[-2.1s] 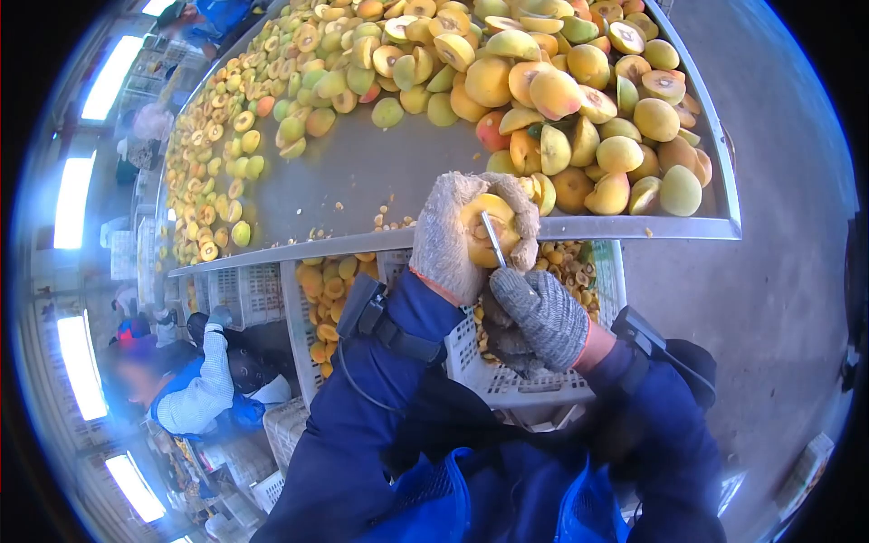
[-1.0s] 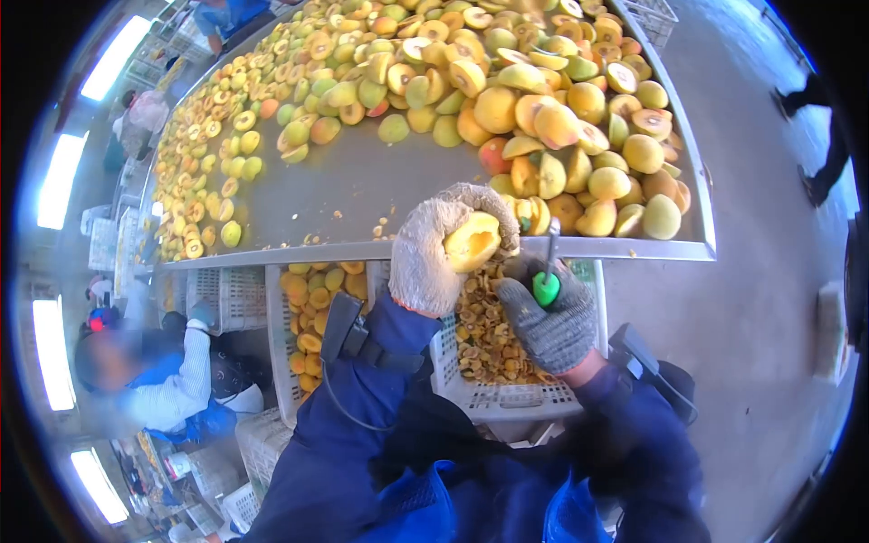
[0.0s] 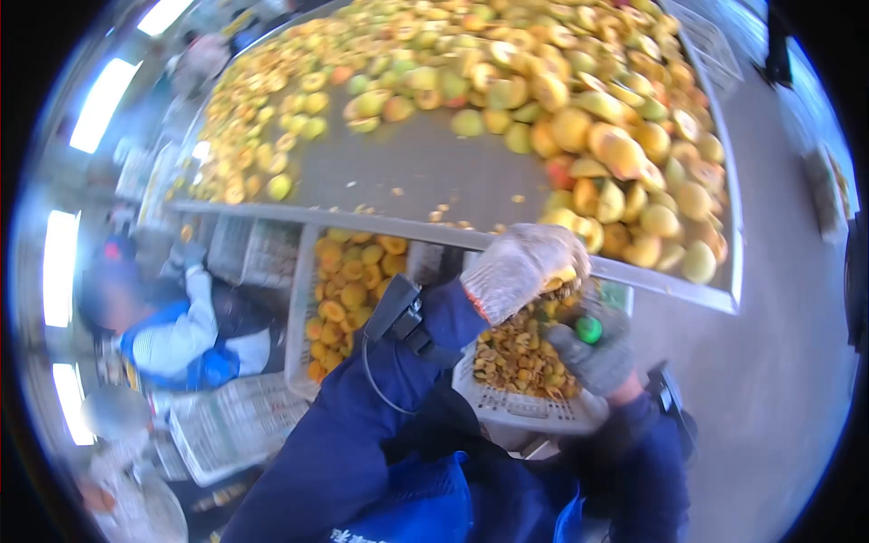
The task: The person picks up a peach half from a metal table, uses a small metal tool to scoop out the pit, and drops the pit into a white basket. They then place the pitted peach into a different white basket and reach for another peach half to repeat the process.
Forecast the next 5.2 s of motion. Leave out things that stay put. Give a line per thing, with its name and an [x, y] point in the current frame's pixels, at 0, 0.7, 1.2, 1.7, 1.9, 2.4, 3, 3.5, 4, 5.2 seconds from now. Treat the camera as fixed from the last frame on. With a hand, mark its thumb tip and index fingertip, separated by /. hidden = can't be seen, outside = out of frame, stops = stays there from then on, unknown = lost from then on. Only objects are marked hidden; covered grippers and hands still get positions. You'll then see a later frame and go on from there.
green-handled metal pitting tool: [587, 326] [681, 276] [654, 268] [639, 282] [639, 304] [681, 348] [692, 312] [637, 281] [604, 242] [605, 257]
yellow peach half: [558, 221] [558, 221] [570, 228] [586, 237] [595, 293] hidden hidden [572, 266] [549, 197] [508, 194]
left hand: [575, 273]/[578, 275] [580, 300]/[580, 274] [602, 244]/[580, 216] [601, 235]/[590, 220] [621, 307]/[616, 278] [664, 327]/[662, 291] [678, 303]/[672, 286] [590, 262]/[597, 243] [566, 194]/[543, 189] [493, 160]/[532, 161]
right hand: [548, 332]/[561, 330] [653, 269]/[646, 276] [623, 268]/[620, 279] [599, 287]/[595, 293] [634, 302]/[598, 306] [682, 343]/[669, 333] [685, 321]/[673, 314] [630, 303]/[632, 296] [582, 246]/[579, 246] [586, 270]/[586, 272]

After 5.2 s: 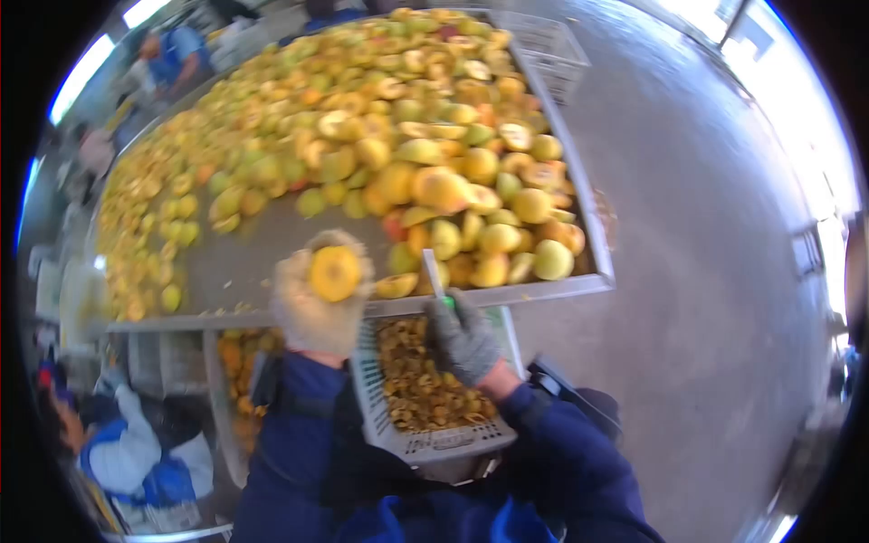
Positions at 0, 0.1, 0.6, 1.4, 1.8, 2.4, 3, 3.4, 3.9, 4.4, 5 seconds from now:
green-handled metal pitting tool: [443, 295] [426, 303] [382, 311] [393, 342] [412, 338] [497, 272] [455, 283] [458, 282] [418, 323] [409, 333] [405, 328]
yellow peach half: [334, 271] [326, 276] [337, 278] [357, 296] [358, 305] hidden hidden hidden hidden hidden hidden
yellow-orange peach half: [395, 285] [395, 285] [395, 285] [395, 285] [395, 285] [395, 285] [417, 283] [392, 270] [389, 293] [378, 298] [373, 294]
left hand: [305, 252]/[340, 240] [295, 259]/[329, 244] [308, 259]/[343, 241] [328, 259]/[373, 272] [339, 277]/[378, 281] [328, 307]/[314, 295] [410, 285]/[421, 257] [387, 265]/[396, 229] [350, 256]/[394, 259] [346, 249]/[390, 269] [333, 258]/[377, 263]
right hand: [426, 313]/[429, 314] [414, 318]/[416, 328] [372, 330]/[391, 316] [381, 360]/[388, 365] [402, 358]/[421, 345] [479, 285]/[491, 289] [439, 307]/[442, 302] [439, 304]/[438, 298] [415, 338]/[427, 327] [400, 346]/[419, 333] [405, 343]/[410, 331]

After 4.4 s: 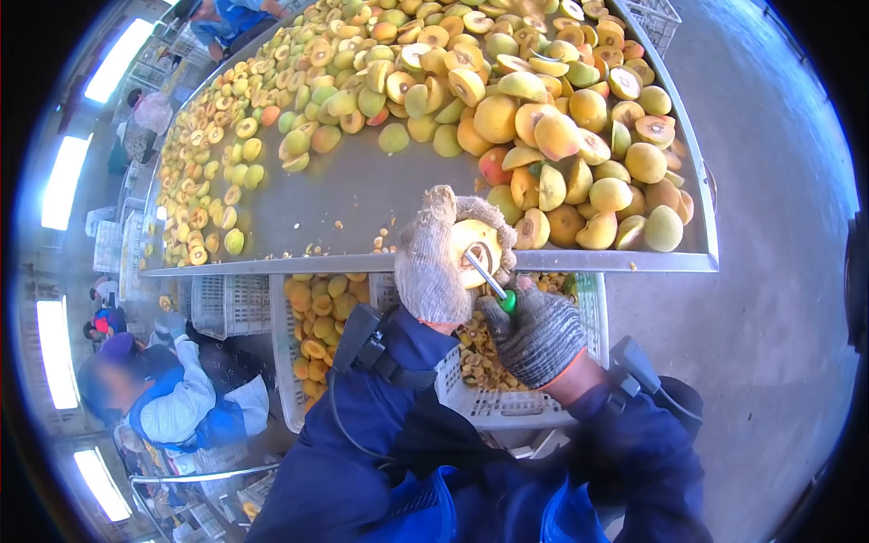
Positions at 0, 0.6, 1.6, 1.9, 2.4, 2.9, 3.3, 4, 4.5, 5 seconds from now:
green-handled metal pitting tool: [502, 295] [498, 287] [516, 319] [524, 351] [621, 235] [582, 262] [529, 293] [509, 297] [513, 299] [518, 342]
yellow-orange peach half: [474, 252] [467, 247] [499, 262] [462, 261] hidden hidden hidden hidden hidden hidden
yellow-green peach half: [502, 204] [502, 204] [502, 204] [502, 204] [503, 208] [459, 203] [492, 244] [489, 256] [491, 253] [491, 264]
left hand: [436, 191]/[490, 219] [419, 200]/[473, 210] [465, 195]/[526, 239] [431, 208]/[489, 231] [495, 224]/[490, 185] [437, 167]/[484, 179] [456, 214]/[513, 201] [470, 210]/[505, 218] [469, 214]/[497, 216] [478, 224]/[517, 237]
right hand: [490, 309]/[513, 295] [496, 305]/[502, 291] [499, 345]/[519, 376] [518, 381]/[532, 368] [602, 239]/[594, 271] [564, 283]/[554, 283] [513, 310]/[527, 300] [491, 312]/[505, 305] [491, 315]/[496, 333] [504, 371]/[515, 371]

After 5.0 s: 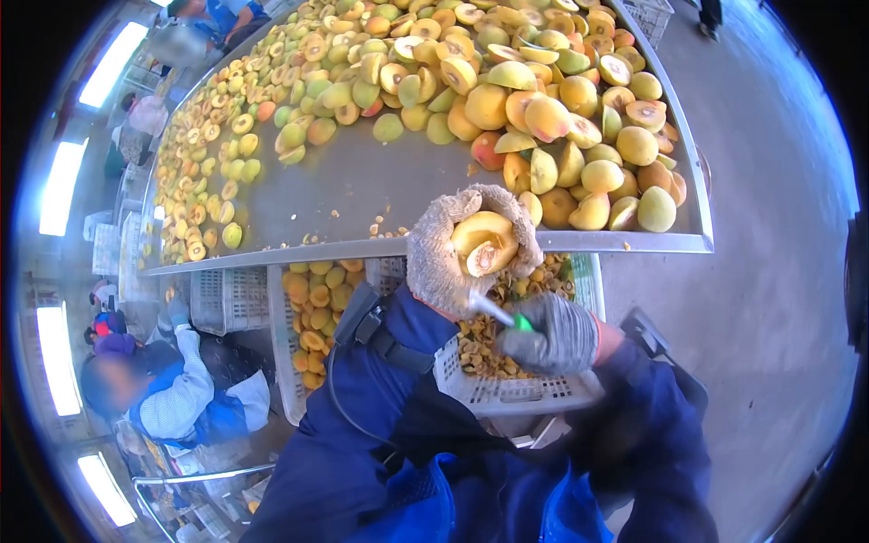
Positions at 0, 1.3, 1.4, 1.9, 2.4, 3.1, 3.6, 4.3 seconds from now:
green-handled metal pitting tool: [513, 320] [510, 321] [511, 320] [513, 323] [518, 334] [562, 294] [635, 308] [599, 254]
yellow-green peach half: [483, 243] [494, 254] [499, 253] [495, 255] [477, 257] hidden hidden hidden
left hand: [469, 201]/[508, 213] [481, 239]/[511, 228] [489, 243]/[517, 230] [475, 235]/[514, 224] [472, 233]/[499, 223] [310, 385]/[305, 378] [319, 360]/[317, 357] [540, 214]/[525, 184]
right hand: [499, 349]/[511, 350] [485, 342]/[490, 348] [485, 341]/[489, 345] [488, 345]/[485, 347] [509, 358]/[519, 353] [536, 297]/[549, 320] [619, 308]/[610, 341] [573, 271]/[572, 283]

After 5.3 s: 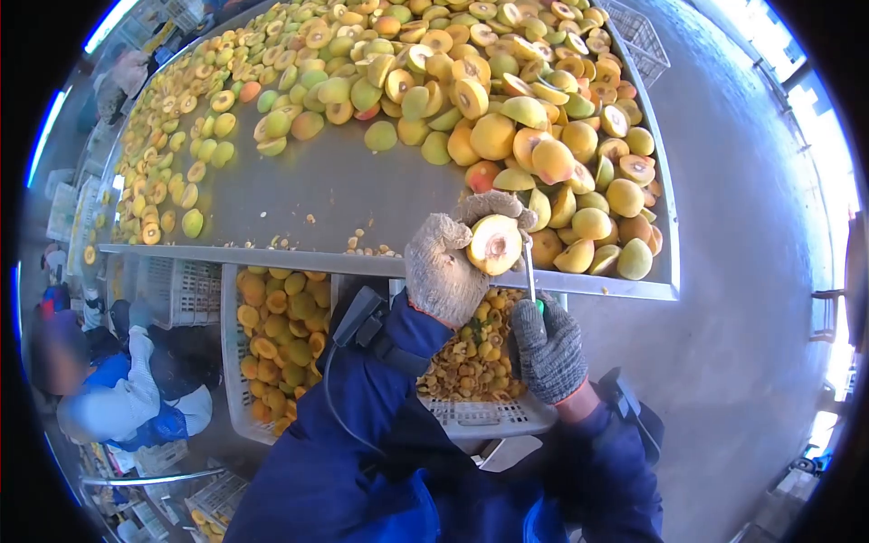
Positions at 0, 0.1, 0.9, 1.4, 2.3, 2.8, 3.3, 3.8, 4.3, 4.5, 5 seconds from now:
green-handled metal pitting tool: [534, 299] [529, 298] [502, 306] [508, 307] [501, 314] [484, 380] [542, 322] [525, 317] [509, 310] [504, 313] [503, 320]
yellow peach half with reddish centre: [493, 244] [496, 241] [485, 262] [490, 263] [491, 271] [461, 256] hidden hidden hidden hidden hidden
green-skinned peach half: [380, 136] [380, 136] [380, 136] [380, 136] [380, 136] [380, 136] [380, 136] [438, 216] [490, 269] [483, 276] [481, 286]
left hand: [459, 222]/[508, 203] [462, 220]/[517, 207] [473, 229]/[501, 229] [482, 219]/[512, 236] [489, 225]/[515, 246] [427, 209]/[471, 231] [356, 173]/[343, 156] [416, 186]/[468, 186] [468, 234]/[514, 237] [464, 239]/[510, 246] [496, 270]/[503, 264]
right hand: [514, 309]/[516, 315] [511, 306]/[528, 296] [485, 318]/[496, 311] [489, 316]/[494, 319] [477, 340]/[480, 343] [476, 396]/[484, 388] [520, 338]/[519, 338] [507, 331]/[508, 329] [492, 323]/[513, 315] [489, 324]/[511, 317] [488, 330]/[506, 329]

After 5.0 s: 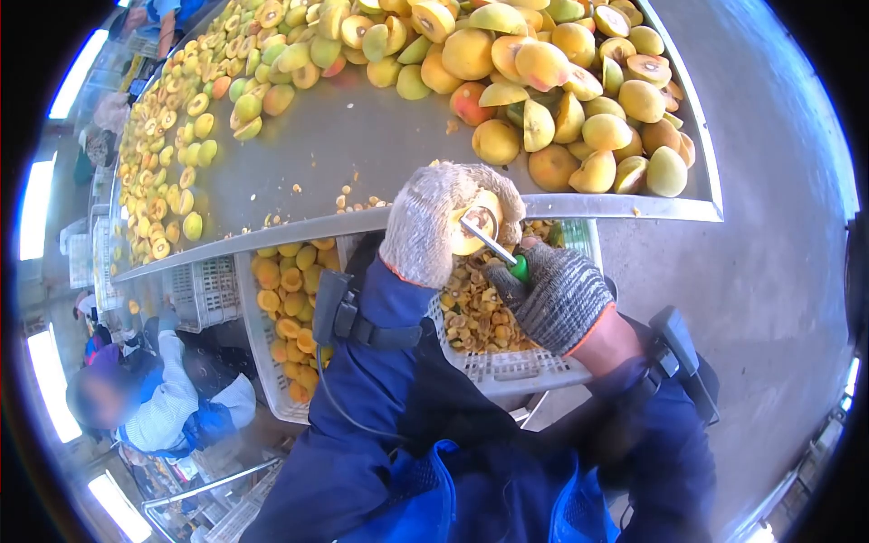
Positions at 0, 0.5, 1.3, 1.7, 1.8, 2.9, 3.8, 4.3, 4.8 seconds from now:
green-handled metal pitting tool: [513, 261] [505, 259] [517, 252] [523, 254] [523, 254] [550, 254] [632, 235] [574, 236] [529, 259]
green-skinned peach half: [474, 223] [474, 224] [492, 220] [500, 214] [501, 213] [503, 205] [522, 210] [498, 188] [499, 201]
left hand: [481, 199]/[494, 191] [492, 203]/[500, 196] [466, 164]/[518, 182] [472, 127]/[536, 175] [448, 137]/[517, 170] [490, 221]/[502, 156] [503, 186]/[537, 172] [511, 204]/[498, 155] [457, 175]/[509, 155]
right hand: [496, 275]/[520, 272] [490, 272]/[518, 270] [499, 263]/[499, 264] [497, 290]/[491, 279] [498, 284]/[491, 274] [514, 263]/[506, 284] [642, 222]/[588, 266] [558, 251]/[542, 271] [508, 274]/[518, 261]

